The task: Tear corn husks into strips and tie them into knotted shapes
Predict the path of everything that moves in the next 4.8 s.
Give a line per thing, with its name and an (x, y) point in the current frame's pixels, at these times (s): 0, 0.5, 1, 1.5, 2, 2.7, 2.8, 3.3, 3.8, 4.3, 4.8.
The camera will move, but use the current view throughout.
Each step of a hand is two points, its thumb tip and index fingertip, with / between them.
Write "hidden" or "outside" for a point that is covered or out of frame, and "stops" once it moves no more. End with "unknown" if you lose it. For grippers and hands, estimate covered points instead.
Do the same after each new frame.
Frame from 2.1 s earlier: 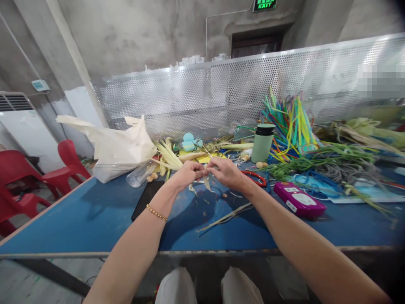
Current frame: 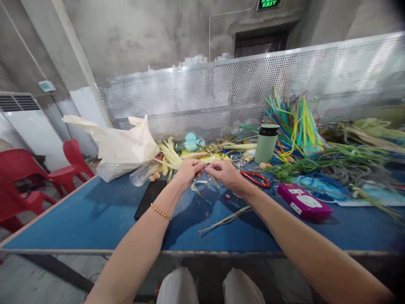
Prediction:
left hand: (209, 163)/(204, 171) (209, 162)/(204, 170) (213, 172)/(209, 178) (211, 174)/(210, 179) (214, 170)/(212, 173) (208, 163)/(205, 162) (208, 164)/(205, 163) (211, 163)/(205, 168) (212, 167)/(207, 170) (213, 166)/(208, 171) (212, 169)/(206, 174)
right hand: (205, 169)/(212, 176) (205, 170)/(210, 178) (209, 164)/(212, 169) (210, 164)/(212, 169) (214, 157)/(215, 163) (208, 168)/(209, 171) (205, 167)/(208, 172) (203, 171)/(208, 178) (210, 158)/(216, 170) (210, 160)/(213, 166) (210, 163)/(213, 168)

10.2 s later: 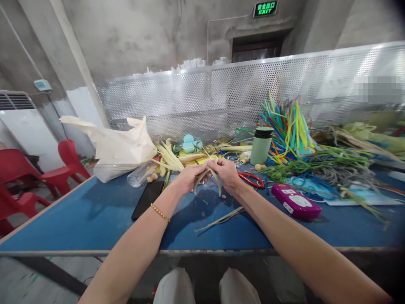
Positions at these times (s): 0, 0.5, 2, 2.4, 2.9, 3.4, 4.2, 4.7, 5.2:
pale knotted corn husk piece: (209, 166) (197, 160) (202, 163) (200, 162) (200, 161) (202, 158) (206, 164) stops
left hand: (211, 166)/(210, 173) (203, 161)/(201, 161) (205, 164)/(204, 164) (204, 161)/(201, 161) (206, 163)/(203, 167) (206, 162)/(203, 167) (211, 168)/(203, 172) stops
right hand: (205, 161)/(209, 170) (212, 155)/(213, 162) (208, 162)/(209, 166) (202, 167)/(204, 172) (202, 169)/(202, 173) (207, 158)/(209, 168) stops

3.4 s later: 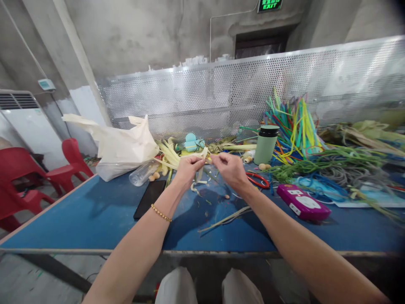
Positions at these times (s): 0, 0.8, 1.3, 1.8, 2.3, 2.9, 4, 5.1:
pale knotted corn husk piece: (205, 157) (209, 163) (212, 161) (211, 161) (208, 163) (210, 160) (213, 160) (212, 163)
left hand: (210, 162)/(206, 166) (214, 167)/(206, 171) (214, 164)/(208, 170) (213, 165)/(208, 169) (210, 168)/(205, 170) (213, 165)/(205, 170) (212, 167)/(214, 170) (212, 163)/(212, 169)

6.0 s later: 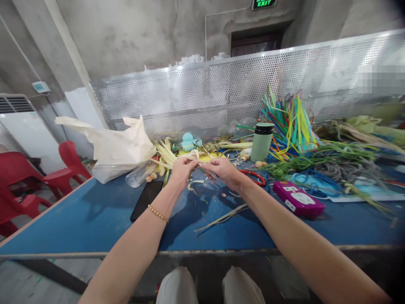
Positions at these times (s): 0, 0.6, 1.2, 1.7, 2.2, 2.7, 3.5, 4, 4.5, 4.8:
pale knotted corn husk piece: (195, 160) (209, 164) (202, 164) (201, 164) (202, 164) (202, 163) (193, 162) stops
left hand: (201, 161)/(198, 162) (215, 174)/(212, 181) (205, 165)/(203, 171) (203, 163)/(200, 167) (203, 159)/(203, 162) (205, 161)/(202, 163) (194, 156)/(192, 158) (195, 159)/(193, 161) stops
right hand: (200, 163)/(207, 173) (204, 161)/(208, 162) (202, 165)/(205, 167) (202, 165)/(202, 168) (202, 164)/(201, 167) (202, 166)/(202, 166) (193, 171)/(198, 172) (198, 167)/(192, 163) (196, 169)/(191, 165) (197, 165)/(196, 165)

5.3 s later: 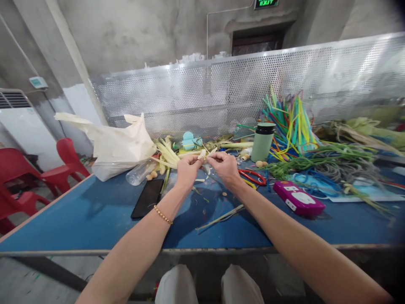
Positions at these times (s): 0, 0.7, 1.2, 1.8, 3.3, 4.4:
pale knotted corn husk piece: (205, 158) (208, 157) (208, 158) (209, 158) (206, 162) (207, 166)
left hand: (206, 159)/(206, 162) (210, 161)/(208, 163) (210, 160)/(207, 164) (210, 161)/(207, 164) (208, 165)/(204, 168) (215, 169)/(208, 174)

